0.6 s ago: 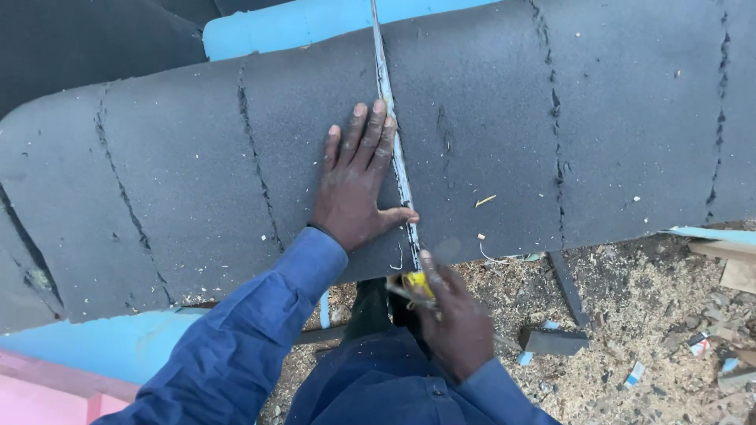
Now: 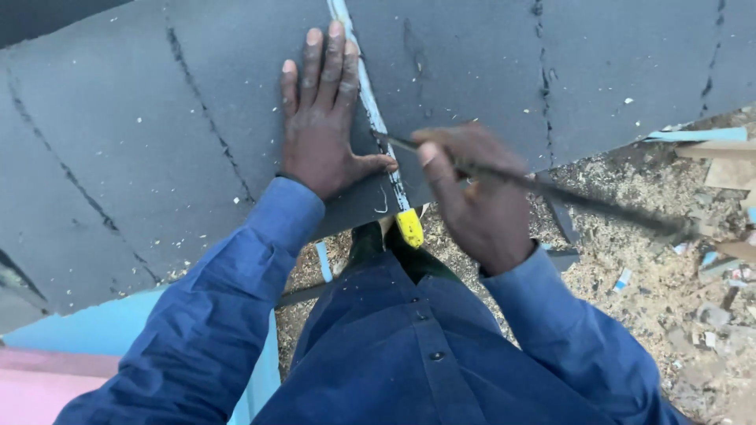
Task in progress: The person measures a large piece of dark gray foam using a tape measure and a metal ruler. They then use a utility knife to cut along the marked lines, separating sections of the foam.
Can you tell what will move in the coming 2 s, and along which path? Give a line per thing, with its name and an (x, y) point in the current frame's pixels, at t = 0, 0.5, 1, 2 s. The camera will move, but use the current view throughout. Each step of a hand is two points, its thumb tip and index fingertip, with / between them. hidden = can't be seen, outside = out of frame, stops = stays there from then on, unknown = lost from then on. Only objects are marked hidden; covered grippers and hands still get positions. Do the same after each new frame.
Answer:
long thin metal blade: (526, 183) (427, 187) (452, 256) (687, 384)
left hand: (399, 169)/(352, 46) (393, 156)/(354, 48) (399, 171)/(352, 46) (397, 132)/(351, 45)
right hand: (428, 148)/(415, 141) (387, 123)/(383, 89) (421, 203)/(411, 173) (631, 293)/(575, 288)

